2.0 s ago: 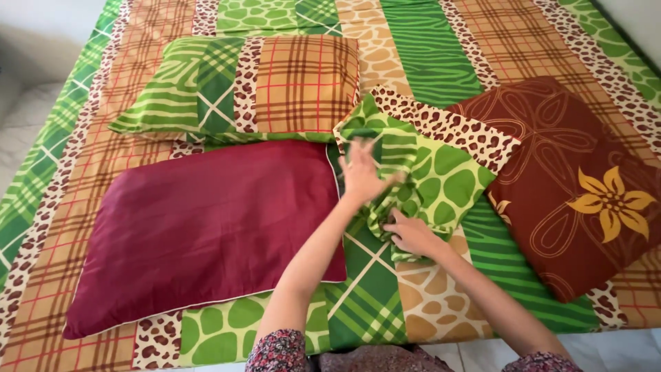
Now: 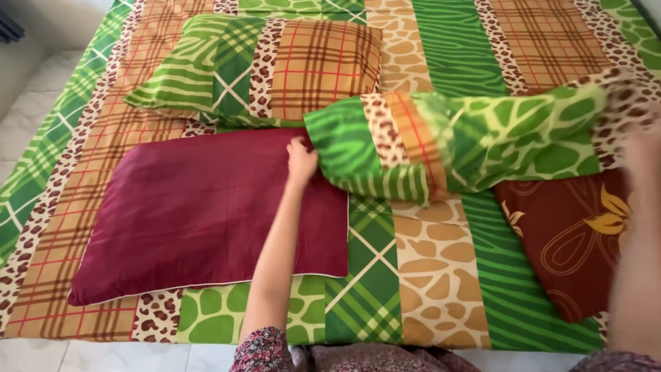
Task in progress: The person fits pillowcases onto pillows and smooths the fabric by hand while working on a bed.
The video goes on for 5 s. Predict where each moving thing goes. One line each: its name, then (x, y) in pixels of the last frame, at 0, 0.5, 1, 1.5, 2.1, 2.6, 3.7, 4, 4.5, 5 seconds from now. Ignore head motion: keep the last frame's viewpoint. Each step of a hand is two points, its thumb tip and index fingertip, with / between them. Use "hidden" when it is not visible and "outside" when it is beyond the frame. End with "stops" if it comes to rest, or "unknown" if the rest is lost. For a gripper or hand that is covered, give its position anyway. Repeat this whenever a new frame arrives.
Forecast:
maroon satin pillow: (212, 212) (212, 212) (212, 212) (217, 216) (229, 165) (282, 209) (287, 214) (286, 210) (303, 214) (313, 217)
green animal-print pillowcase: (460, 143) (461, 157) (457, 170) (454, 174) (455, 174) (485, 154) (482, 153) (484, 152) (487, 145) (492, 152)
left hand: (313, 147)/(299, 133) (369, 251)/(385, 216) (315, 268)/(340, 201) (302, 247)/(305, 223) (267, 179)/(258, 163) (381, 262)/(392, 215) (401, 208)/(417, 186) (399, 215)/(410, 192) (448, 233)/(451, 221) (373, 134)/(343, 115)
right hand: (652, 114)/(647, 103) (411, 202)/(428, 185) (415, 195)/(424, 178) (347, 245)/(364, 215) (325, 238)/(326, 238) (424, 220)/(429, 214) (424, 232)/(437, 219) (442, 226)/(443, 216) (449, 210)/(458, 209) (442, 196)/(447, 176)

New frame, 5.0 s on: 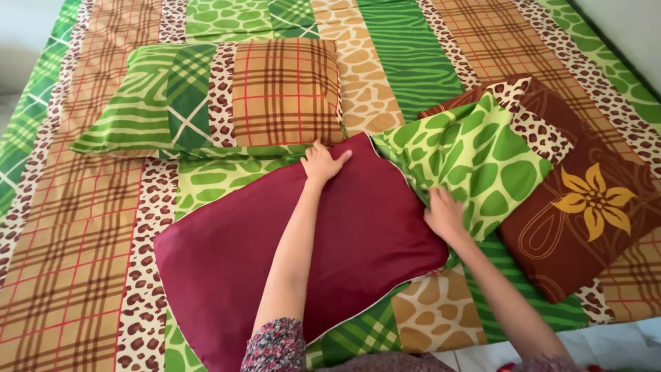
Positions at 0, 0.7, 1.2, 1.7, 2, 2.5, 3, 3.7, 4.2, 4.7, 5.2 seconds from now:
maroon satin pillow: (299, 248) (297, 264) (300, 267) (286, 264) (283, 260) (325, 267) (333, 280) (331, 289) (343, 275) (384, 203) (379, 211)
green animal-print pillowcase: (470, 160) (459, 165) (442, 180) (449, 180) (447, 180) (436, 175) (440, 178) (425, 187) (428, 181) (396, 86) (375, 108)
left hand: (350, 154)/(317, 138) (361, 175)/(353, 164) (326, 159)/(324, 160) (412, 282)/(403, 261) (427, 239)/(423, 240) (394, 224)/(405, 213) (344, 183)/(341, 172) (339, 193)/(336, 188) (331, 180)/(320, 162) (302, 130)/(301, 116) (312, 183)/(303, 184)
right hand: (427, 209)/(429, 188) (369, 157)/(352, 152) (426, 245)/(414, 227) (433, 267)/(443, 267) (422, 262)/(430, 252) (413, 265)/(417, 260) (358, 187)/(359, 164) (337, 224)/(323, 213) (442, 250)/(464, 244) (474, 146)/(492, 118) (439, 194)/(439, 191)

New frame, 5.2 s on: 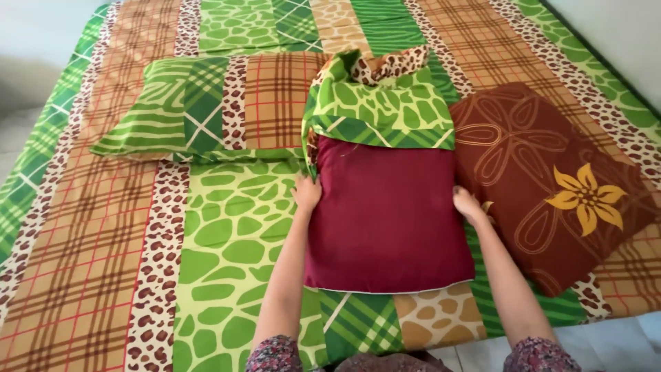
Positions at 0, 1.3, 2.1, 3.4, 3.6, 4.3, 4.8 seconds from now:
maroon satin pillow: (385, 202) (378, 137) (407, 148) (404, 236) (405, 253) (407, 274) (406, 266)
green animal-print pillowcase: (382, 103) (353, 81) (393, 98) (405, 122) (408, 135) (417, 167) (420, 157)
left hand: (320, 174)/(311, 176) (352, 149)/(327, 130) (392, 164)/(391, 136) (341, 168)/(350, 170) (332, 171)/(331, 167) (324, 231)/(333, 222) (379, 126)/(379, 125)
right hand: (443, 186)/(443, 184) (402, 176)/(399, 168) (476, 240)/(465, 238) (481, 162)/(477, 161) (473, 182)/(471, 186) (476, 236)/(477, 235) (474, 192)/(480, 190)

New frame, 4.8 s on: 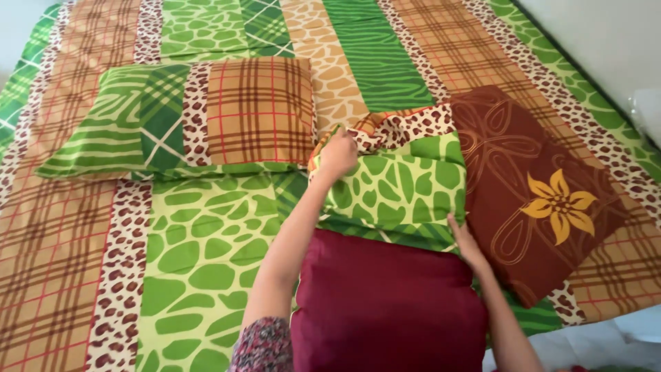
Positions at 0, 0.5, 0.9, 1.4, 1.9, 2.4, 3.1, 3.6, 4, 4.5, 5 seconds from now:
maroon satin pillow: (388, 289) (384, 285) (384, 285) (384, 285) (384, 285) (384, 285) (386, 302) (389, 296) (390, 314) (387, 256) (384, 248)
green animal-print pillowcase: (395, 178) (384, 175) (386, 179) (386, 179) (390, 177) (390, 187) (391, 203) (397, 199) (396, 219) (398, 140) (389, 143)
brown pillow with yellow flower: (535, 191) (535, 191) (536, 173) (548, 171) (547, 182) stops
left hand: (351, 148)/(350, 147) (307, 125)/(308, 113) (308, 146)/(303, 129) (310, 148)/(306, 136) (314, 173)/(311, 174) (319, 183)/(315, 178) (301, 194)/(303, 195) (329, 194)/(343, 194) (310, 228)/(318, 227) (333, 119)/(318, 103) (301, 224)/(299, 236)
right hand: (451, 214)/(457, 209) (455, 201)/(457, 195) (497, 152)/(483, 153) (490, 172)/(509, 172) (456, 185)/(459, 187) (457, 212)/(464, 206) (478, 227)/(476, 221) (444, 217)/(444, 211) (466, 255)/(463, 254) (478, 137)/(514, 118) (455, 227)/(469, 225)

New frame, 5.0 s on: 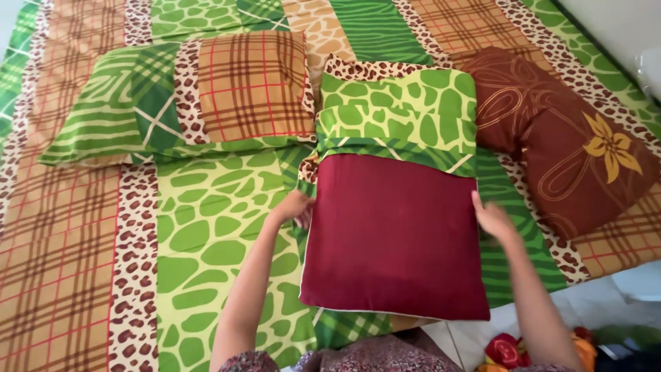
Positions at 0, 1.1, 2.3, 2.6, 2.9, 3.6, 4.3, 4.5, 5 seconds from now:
maroon satin pillow: (396, 222) (410, 127) (407, 237) (405, 231) (401, 237) (398, 237) (385, 243) (378, 236) (381, 238)
green animal-print pillowcase: (399, 116) (400, 202) (396, 130) (397, 126) (401, 125) (398, 129) (374, 134) (365, 128) (374, 137)
left hand: (313, 198)/(311, 211) (368, 130)/(369, 97) (395, 205)/(390, 198) (375, 191)/(367, 175) (372, 171)/(372, 163) (331, 128)/(338, 122) (348, 121)/(355, 115) (334, 126)/(340, 119) (415, 131)/(418, 125)
right hand: (468, 195)/(481, 194) (422, 186)/(423, 187) (360, 303)/(348, 285) (436, 287)/(401, 293) (397, 168)/(396, 145) (345, 152)/(331, 133) (355, 214)/(326, 198) (399, 174)/(390, 171) (438, 174)/(447, 161)

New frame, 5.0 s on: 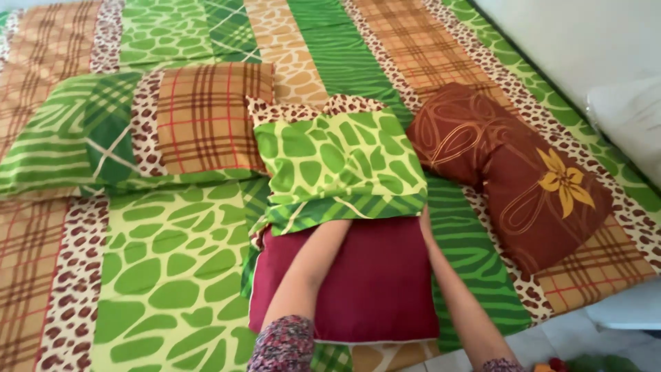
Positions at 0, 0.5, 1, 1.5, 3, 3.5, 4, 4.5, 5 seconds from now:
maroon satin pillow: (349, 269) (349, 268) (358, 258) (352, 272) (351, 247) (382, 276) (351, 275) hidden hidden
green animal-print pillowcase: (339, 165) (328, 166) (349, 157) (351, 169) (335, 174) (345, 200) (329, 221) (342, 216) (345, 218)
left hand: (378, 161)/(381, 155) (392, 173)/(393, 167) (400, 160)/(402, 156) (372, 201)/(375, 197) (283, 303)/(276, 299) (328, 258)/(310, 265) (399, 333)/(417, 301) (403, 276)/(401, 274) (282, 211)/(280, 218)
right hand: (402, 204)/(411, 190) (399, 205)/(418, 186) (437, 243)/(441, 220) (418, 235)/(423, 218) (300, 258)/(282, 245) (320, 281)/(314, 276) (342, 358)/(339, 326) (411, 292)/(412, 285) (417, 236)/(423, 244)

